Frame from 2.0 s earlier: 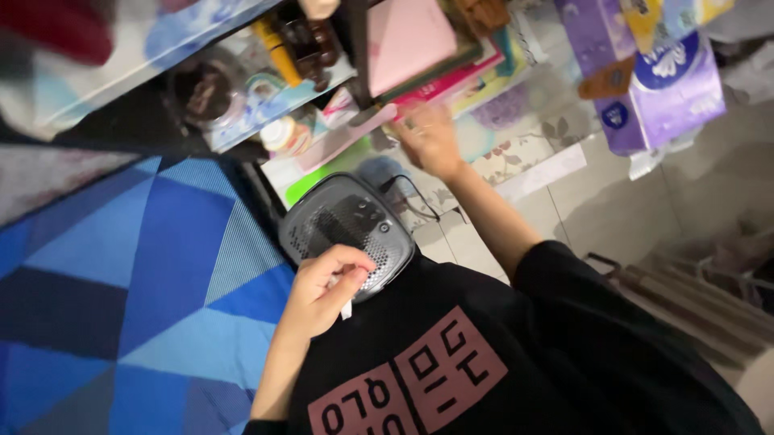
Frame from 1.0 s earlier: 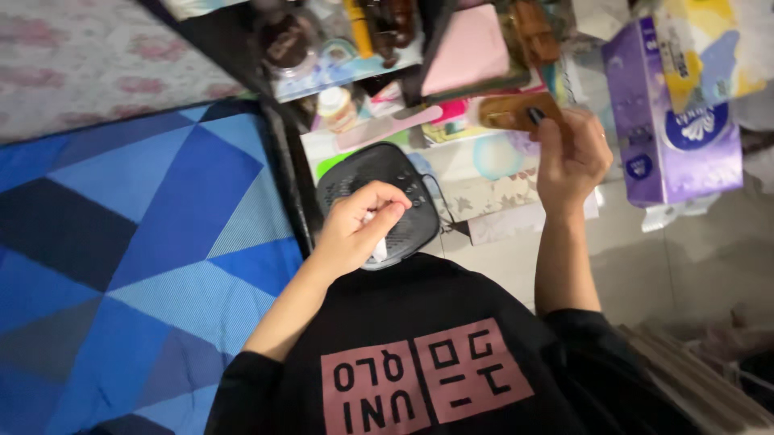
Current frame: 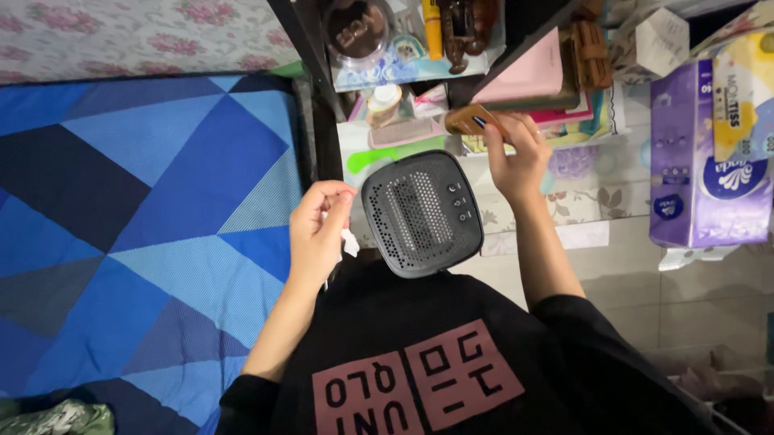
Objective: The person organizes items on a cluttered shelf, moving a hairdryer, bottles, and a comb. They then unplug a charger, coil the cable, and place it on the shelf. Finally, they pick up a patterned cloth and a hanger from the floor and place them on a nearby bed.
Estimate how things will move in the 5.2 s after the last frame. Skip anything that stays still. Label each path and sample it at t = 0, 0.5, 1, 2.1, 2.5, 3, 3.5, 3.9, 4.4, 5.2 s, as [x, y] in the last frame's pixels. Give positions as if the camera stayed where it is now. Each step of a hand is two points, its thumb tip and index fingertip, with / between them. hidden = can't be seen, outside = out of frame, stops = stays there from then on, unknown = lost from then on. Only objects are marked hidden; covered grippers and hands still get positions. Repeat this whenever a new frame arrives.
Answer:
orange lotion tube: [472, 120] [540, 86] outside outside outside hidden hidden hidden hidden hidden
crumpled white tissue: [348, 243] [364, 236] hidden hidden hidden hidden hidden hidden outside outside
left hand: [348, 195]/[353, 194] [369, 181]/[372, 177] outside outside [390, 145]/[393, 105] [459, 259]/[491, 268] [490, 370]/[499, 365] outside outside outside
right hand: [491, 125]/[493, 117] [607, 72]/[610, 66] outside outside [403, 206]/[417, 161] [475, 285]/[488, 278] [519, 396]/[511, 417] outside outside outside

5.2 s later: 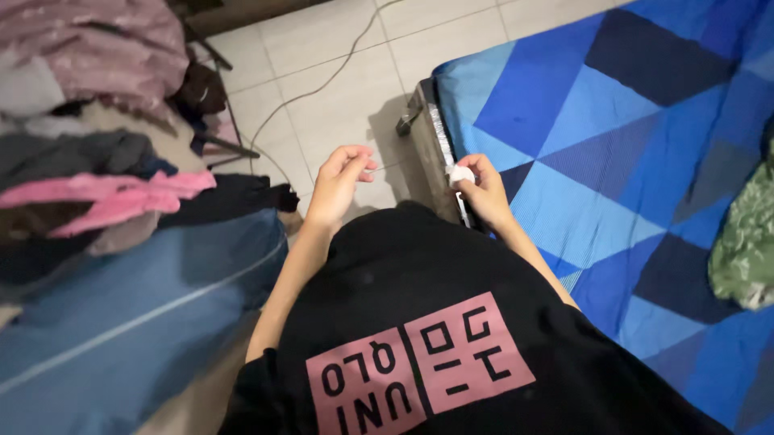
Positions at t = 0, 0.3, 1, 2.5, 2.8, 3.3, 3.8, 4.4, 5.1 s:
crumpled white tissue: [461, 175] [485, 123] outside outside outside outside outside outside outside
left hand: [364, 158]/[371, 154] [391, 89]/[399, 90] outside outside outside outside outside outside outside
right hand: [456, 181]/[459, 166] [482, 130]/[485, 115] outside outside outside outside outside outside outside

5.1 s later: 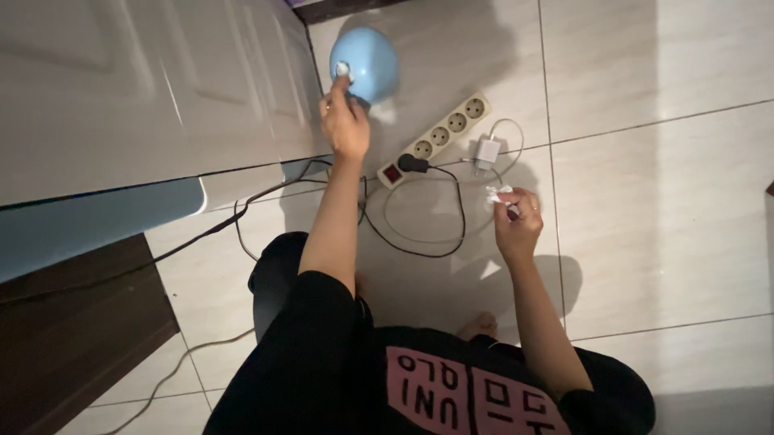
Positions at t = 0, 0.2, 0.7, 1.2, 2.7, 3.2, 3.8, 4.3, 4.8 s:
crumpled white tissue: [499, 198] [500, 198] [439, 129] [390, 106] hidden hidden hidden hidden hidden
crumpled white tissue: [497, 195] [497, 196] [437, 128] [389, 109] hidden hidden hidden hidden hidden
round light blue container: [364, 65] [365, 74] [372, 98] [372, 94] [380, 100] stops
white charger adapter: [487, 151] [487, 151] [487, 151] [487, 151] [486, 152] [533, 180] [518, 209] [503, 237] [565, 234]
white charging cable: [453, 238] [453, 238] [453, 238] [453, 238] [453, 238] [496, 223] [549, 270] [504, 199] [507, 211]
left hand: [354, 103]/[346, 80] [370, 111]/[359, 90] [367, 139]/[357, 125] [365, 130]/[352, 88] [427, 211]/[430, 210] [431, 198]/[434, 192] [496, 253]/[484, 255] [490, 233]/[488, 229] [433, 177]/[431, 166]
right hand: [498, 199]/[501, 197] [498, 200]/[502, 197] [447, 136]/[453, 132] [396, 108]/[402, 101] [491, 168]/[476, 151] [526, 191]/[536, 173] [756, 304]/[737, 289] [494, 244]/[507, 214] [539, 238]/[549, 233]

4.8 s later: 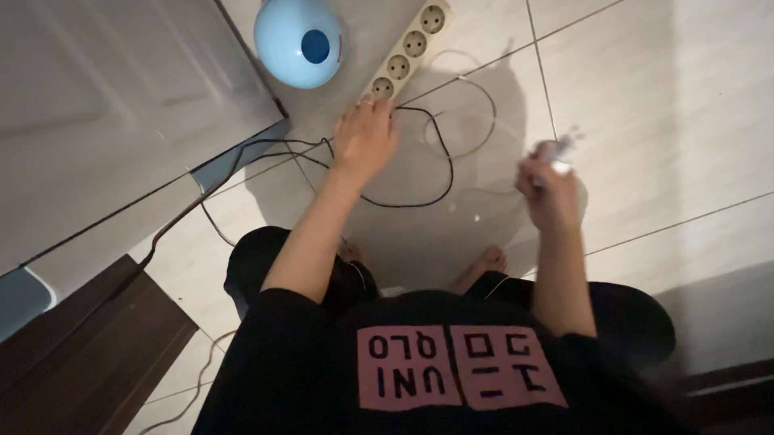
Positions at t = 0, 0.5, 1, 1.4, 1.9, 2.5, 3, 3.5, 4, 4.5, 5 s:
white charger adapter: [560, 153] [697, 211] outside hidden hidden hidden hidden hidden hidden outside outside
white charging cable: [490, 139] [611, 182] outside hidden hidden hidden hidden hidden hidden outside outside
left hand: [393, 123]/[387, 110] [542, 193]/[550, 154] outside unknown
right hand: [528, 168]/[539, 160] [723, 220]/[668, 207] outside unknown

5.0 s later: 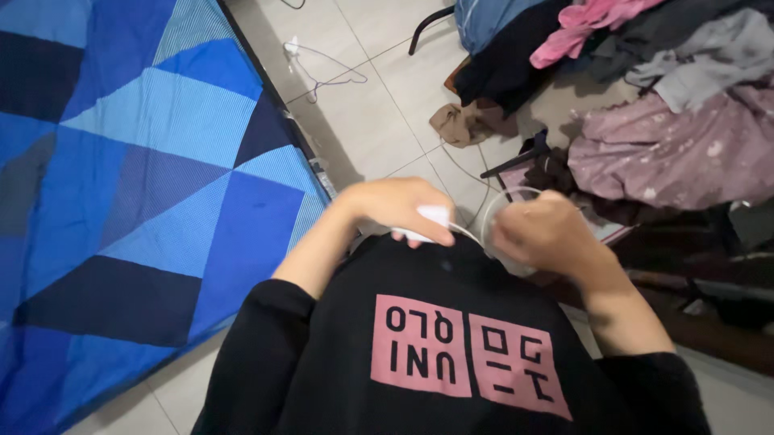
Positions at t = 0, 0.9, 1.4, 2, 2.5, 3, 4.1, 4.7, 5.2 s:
white charger adapter: [429, 221] outside outside outside outside outside outside stops
white charging cable: [490, 211] outside outside outside outside outside outside outside outside
left hand: [446, 238]/[438, 236] outside outside outside outside outside outside outside outside
right hand: [492, 227]/[502, 224] outside outside outside outside outside outside outside outside

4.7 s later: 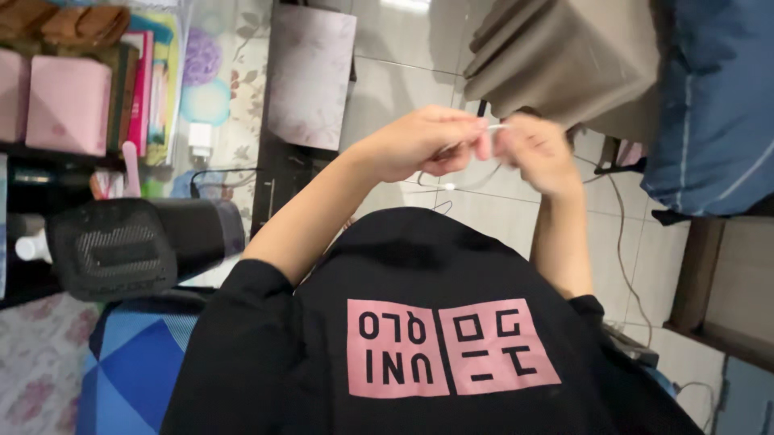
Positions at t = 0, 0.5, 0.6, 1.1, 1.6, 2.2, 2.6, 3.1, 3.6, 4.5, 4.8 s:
white charging cable: [490, 130] [433, 127] [425, 101] [448, 160] [443, 180] [459, 183] [476, 236] [456, 173] [464, 188] [491, 187] [507, 207]
left hand: [477, 131]/[472, 161] [434, 105]/[472, 85] [445, 111]/[463, 61] [413, 176]/[471, 158] [436, 218]/[478, 213] [451, 198]/[503, 177] [470, 221]/[496, 261] [454, 156]/[498, 122] [466, 159]/[499, 162] [506, 210]/[539, 158] [519, 223]/[495, 239]
right hand: [504, 144]/[501, 149] [470, 156]/[463, 151] [444, 187]/[441, 180] [470, 208]/[477, 195] [478, 168]/[472, 159] [475, 231]/[482, 218] [507, 239]/[508, 226] [471, 207]/[466, 187] [476, 225]/[478, 208] [495, 243]/[492, 227] [530, 254]/[535, 245]

